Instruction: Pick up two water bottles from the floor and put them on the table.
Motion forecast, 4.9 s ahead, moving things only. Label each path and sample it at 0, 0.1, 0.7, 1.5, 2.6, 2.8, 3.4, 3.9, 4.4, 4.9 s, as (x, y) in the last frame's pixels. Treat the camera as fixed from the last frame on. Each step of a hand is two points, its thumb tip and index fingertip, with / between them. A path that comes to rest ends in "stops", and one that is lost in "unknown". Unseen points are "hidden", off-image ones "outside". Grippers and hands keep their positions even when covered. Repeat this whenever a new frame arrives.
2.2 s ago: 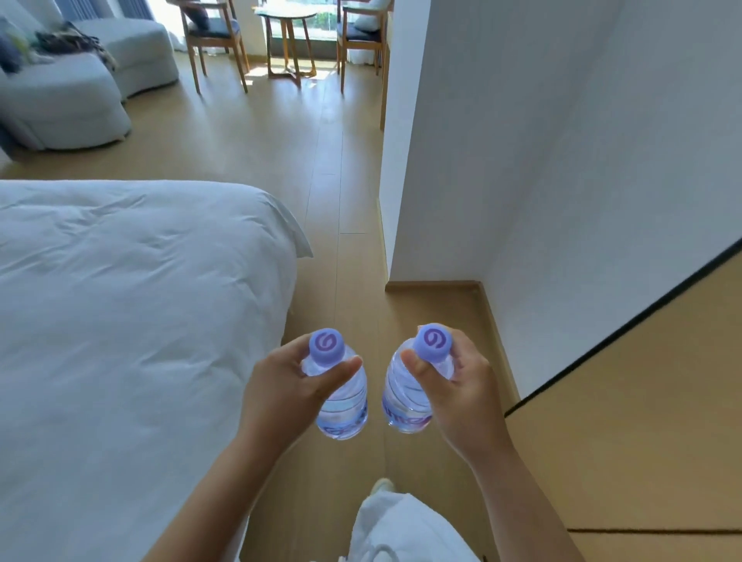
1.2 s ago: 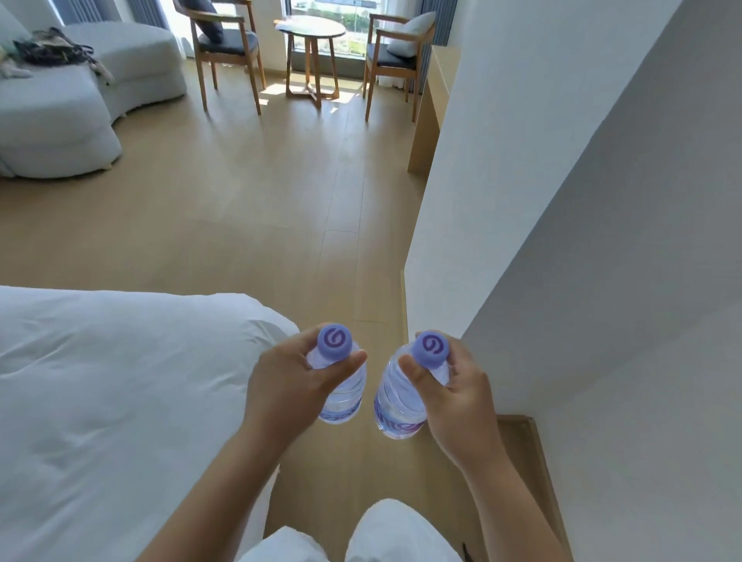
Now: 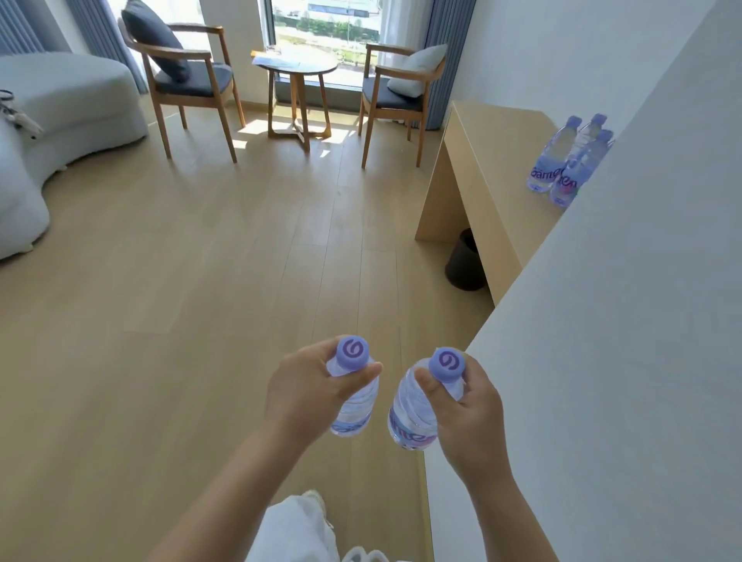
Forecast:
clear water bottle with purple cap: (354, 390) (349, 337) (407, 200) (527, 154) (535, 163) (535, 163) hidden hidden hidden hidden
clear water bottle with purple cap: (421, 402) (406, 349) (453, 209) (549, 167) (558, 174) (558, 174) hidden hidden hidden hidden
left hand: (380, 364)/(373, 348) (374, 310)/(367, 299) (426, 178)/(422, 176) (546, 139)/(541, 140) (528, 177)/(525, 184) (511, 215)/(524, 226) (389, 394)/(406, 411) outside unknown
right hand: (419, 367)/(426, 361) (414, 316)/(420, 310) (458, 176)/(462, 179) (557, 143)/(565, 143) (537, 177)/(550, 186) (515, 206)/(526, 219) (329, 395)/(320, 417) outside unknown

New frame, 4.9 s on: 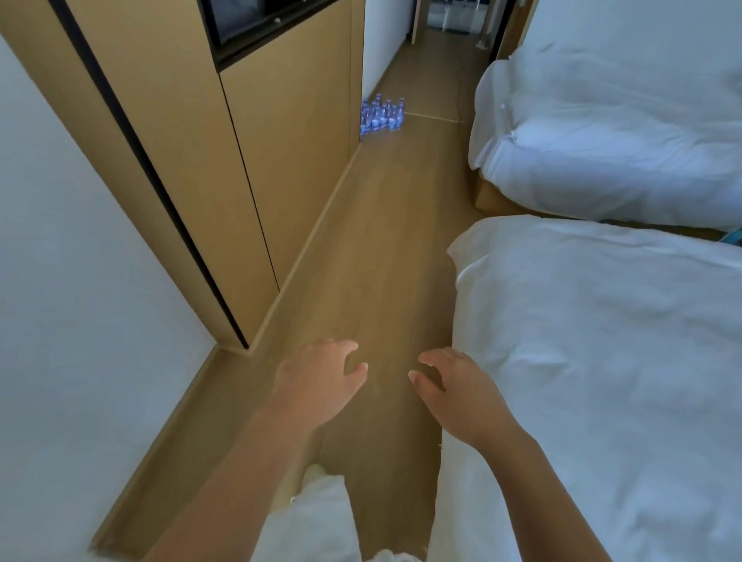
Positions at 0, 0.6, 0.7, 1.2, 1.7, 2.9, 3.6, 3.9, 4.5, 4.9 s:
left hand: (366, 355)/(358, 332) (366, 171)/(360, 171) (373, 160)/(368, 161) (413, 96)/(406, 99) (403, 67)/(398, 71) (403, 36)/(399, 38) (390, 40)/(383, 45) (384, 57)/(378, 63) (365, 112)/(362, 119) (356, 123)/(351, 130)
right hand: (410, 367)/(416, 359) (392, 179)/(397, 179) (398, 167)/(402, 167) (431, 101)/(433, 103) (425, 69)/(426, 73) (421, 25)/(421, 30) (403, 29)/(403, 34) (398, 42)/(397, 48) (369, 104)/(365, 105) (359, 120)/(356, 121)

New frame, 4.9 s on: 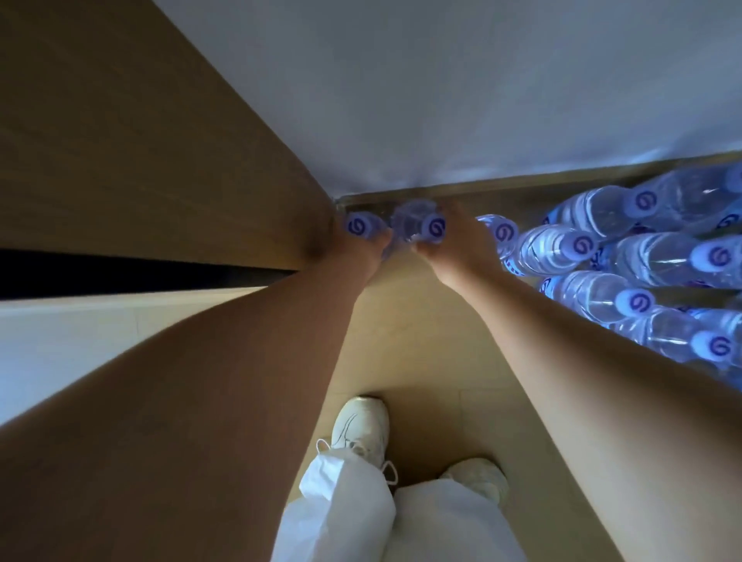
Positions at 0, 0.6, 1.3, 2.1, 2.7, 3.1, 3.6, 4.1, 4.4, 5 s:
clear water bottle with purple cap: (366, 231) (372, 283) hidden hidden hidden hidden hidden hidden hidden hidden
clear water bottle with purple cap: (417, 222) (441, 297) hidden hidden hidden hidden hidden hidden hidden hidden
left hand: (390, 226)/(351, 219) (379, 270)/(349, 252) unknown
right hand: (414, 235)/(435, 212) (425, 295)/(464, 275) unknown

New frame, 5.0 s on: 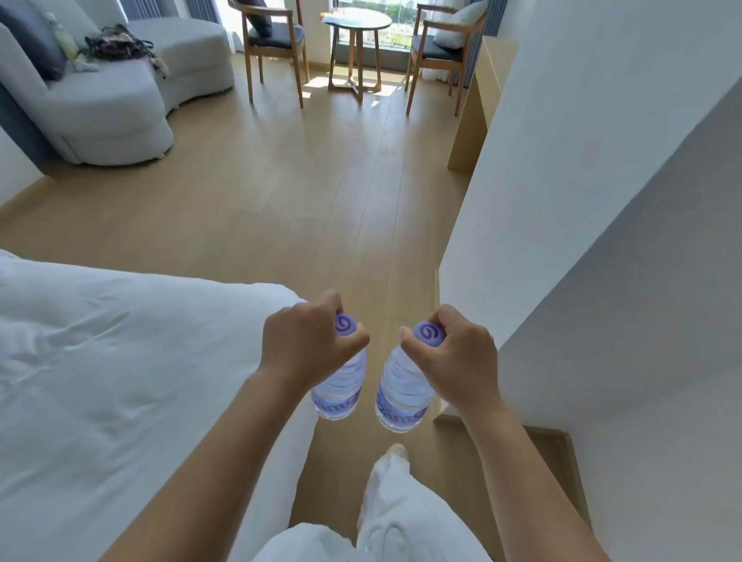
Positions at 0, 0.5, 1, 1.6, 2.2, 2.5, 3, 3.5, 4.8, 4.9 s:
clear water bottle with purple cap: (340, 374) (402, 185) (398, 122) (412, 73) (472, 33) (488, 28) (522, 22) (532, 27) hidden hidden
clear water bottle with purple cap: (407, 381) (438, 180) (430, 128) (442, 80) (486, 40) (500, 31) (532, 25) (540, 31) hidden hidden
left hand: (353, 325)/(328, 321) (407, 168)/(390, 163) (410, 107)/(398, 102) (425, 59)/(417, 63) (484, 24)/(476, 20) (501, 20)/(494, 16) (536, 16)/(532, 14) (535, 26)/(538, 24) (426, 84)/(430, 92) (425, 89)/(428, 98)
right hand: (402, 327)/(431, 338) (433, 161)/(450, 162) (430, 109)/(441, 111) (446, 66)/(453, 65) (490, 31)/(497, 30) (505, 23)/(511, 23) (544, 16)/(547, 18) (546, 23)/(562, 25) (401, 83)/(397, 88) (398, 90)/(393, 97)

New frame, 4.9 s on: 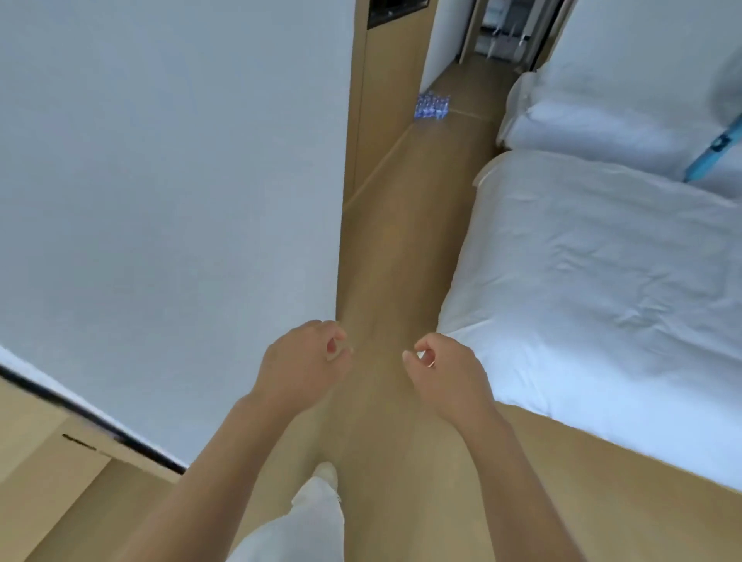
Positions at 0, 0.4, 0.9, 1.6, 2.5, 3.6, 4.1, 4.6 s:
left hand: (348, 338)/(345, 328) (383, 217)/(383, 219) (417, 159)/(414, 162) (445, 105)/(441, 109) (479, 63)/(476, 66) (473, 39)/(471, 42) (476, 30)/(475, 31) (466, 28)/(464, 31)
right hand: (407, 347)/(413, 356) (434, 232)/(438, 241) (448, 167)/(451, 172) (466, 109)/(469, 116) (495, 70)/(496, 74) (485, 42)/(486, 46) (488, 32)/(488, 36) (478, 30)/(477, 33)

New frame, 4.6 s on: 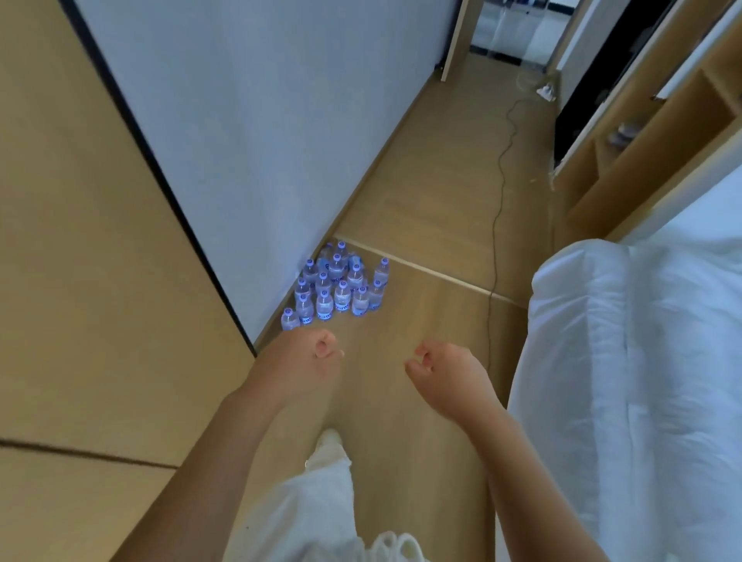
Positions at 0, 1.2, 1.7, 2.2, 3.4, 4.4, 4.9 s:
clear water bottle with purple cap: (305, 306) (305, 306) (306, 305) (306, 307) (289, 247) hidden hidden
clear water bottle with purple cap: (325, 302) (325, 302) (324, 304) (327, 307) (304, 216) hidden hidden
left hand: (338, 350)/(328, 355) (320, 267)/(312, 268) (320, 298)/(307, 300) (314, 299)/(307, 298) (313, 228)/(299, 213) unknown
right hand: (408, 354)/(412, 347) (337, 264)/(340, 265) (322, 303)/(322, 291) (321, 307)/(323, 299) (310, 225)/(285, 201) unknown

